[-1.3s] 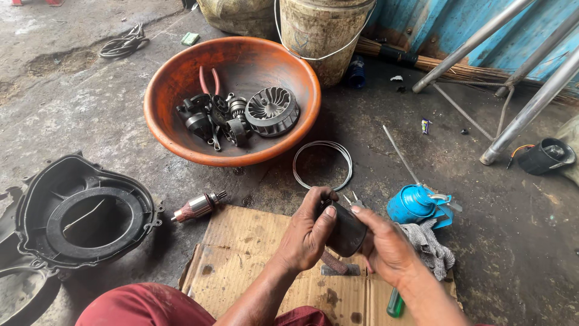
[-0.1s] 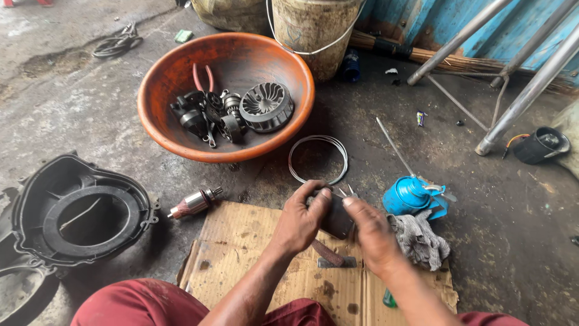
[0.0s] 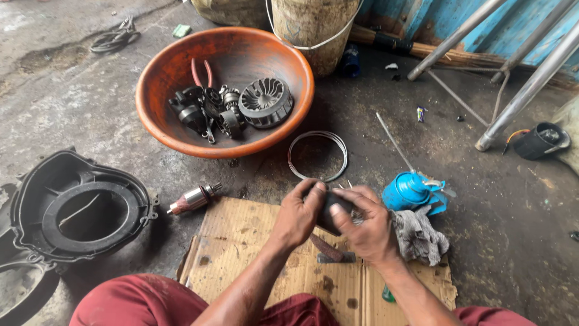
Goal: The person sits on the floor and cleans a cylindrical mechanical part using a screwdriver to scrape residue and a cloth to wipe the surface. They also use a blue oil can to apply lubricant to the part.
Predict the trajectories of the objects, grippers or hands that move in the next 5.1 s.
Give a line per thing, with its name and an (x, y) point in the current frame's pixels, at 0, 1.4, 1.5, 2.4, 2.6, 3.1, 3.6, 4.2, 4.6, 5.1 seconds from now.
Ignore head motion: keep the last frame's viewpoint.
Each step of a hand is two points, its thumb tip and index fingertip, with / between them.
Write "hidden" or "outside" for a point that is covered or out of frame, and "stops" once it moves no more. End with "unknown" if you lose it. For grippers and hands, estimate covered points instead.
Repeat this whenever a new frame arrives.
black metal cylindrical housing: (333, 212) (330, 207) (330, 209) (350, 196) (329, 186) (334, 210) (332, 203) (335, 210) (330, 199) (339, 208)
left hand: (320, 186)/(324, 187) (311, 179)/(318, 181) (315, 182)/(318, 179) (353, 212)/(339, 176) (312, 175)/(321, 173) (324, 187)/(324, 184) (330, 188)/(327, 183) (322, 179)/(331, 189) (316, 176)/(322, 178) (329, 192)/(330, 185)
right hand: (335, 208)/(336, 192) (335, 216)/(338, 193) (345, 200)/(327, 201) (362, 200)/(355, 189) (362, 195)/(364, 180) (345, 202)/(341, 192) (339, 208)/(342, 188) (323, 236)/(343, 188) (334, 220)/(345, 182) (345, 201)/(337, 191)

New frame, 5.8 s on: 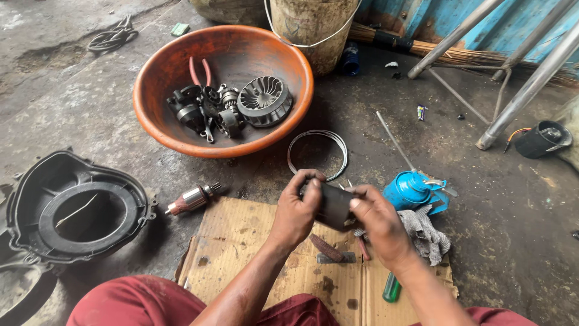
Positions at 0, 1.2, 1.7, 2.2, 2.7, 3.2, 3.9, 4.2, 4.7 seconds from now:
black metal cylindrical housing: (334, 206) (338, 201) (334, 211) (345, 197) (346, 203) (335, 205) (330, 209) (348, 197) (340, 199)
left hand: (318, 182)/(323, 183) (337, 189)/(336, 178) (326, 178)/(332, 191) (340, 202)/(339, 175) (338, 212)/(340, 181) (327, 184)/(329, 185) (309, 171)/(329, 198) (339, 199)/(334, 165) (322, 180)/(330, 171)
right hand: (355, 205)/(345, 200) (351, 199)/(350, 185) (326, 241)/(337, 206) (352, 206)/(357, 177) (363, 191)/(343, 186) (335, 218)/(344, 190) (322, 239)/(320, 216) (360, 195)/(356, 181) (334, 220)/(345, 187)

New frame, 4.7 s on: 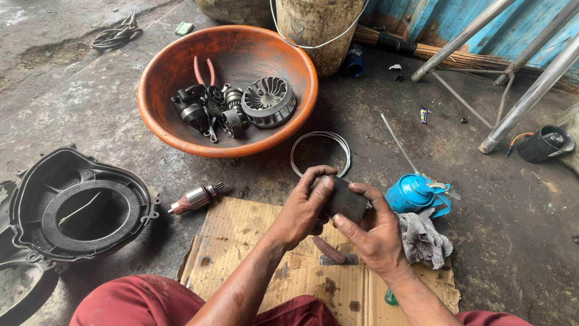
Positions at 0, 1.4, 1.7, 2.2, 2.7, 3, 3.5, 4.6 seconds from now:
black metal cylindrical housing: (345, 200) (317, 201) (346, 227) (333, 208) (341, 224) (330, 225) (326, 244) (336, 215)
grey cloth rag: (422, 238) (388, 227) (374, 193) (398, 216) (384, 205) (374, 206) (368, 252) (356, 208)
left hand: (328, 181)/(335, 172) (306, 176)/(315, 176) (348, 203)/(355, 201) (328, 189)/(335, 185) (337, 198)/(357, 194) (326, 196)/(346, 196) (331, 211)/(351, 215) (337, 183)/(340, 190)
right hand: (339, 221)/(350, 189) (409, 211)/(413, 204) (411, 186)/(410, 184) (446, 194)/(416, 191) (381, 226)/(376, 201) (369, 235)/(372, 196) (381, 211)/(357, 187) (346, 224)/(345, 188)

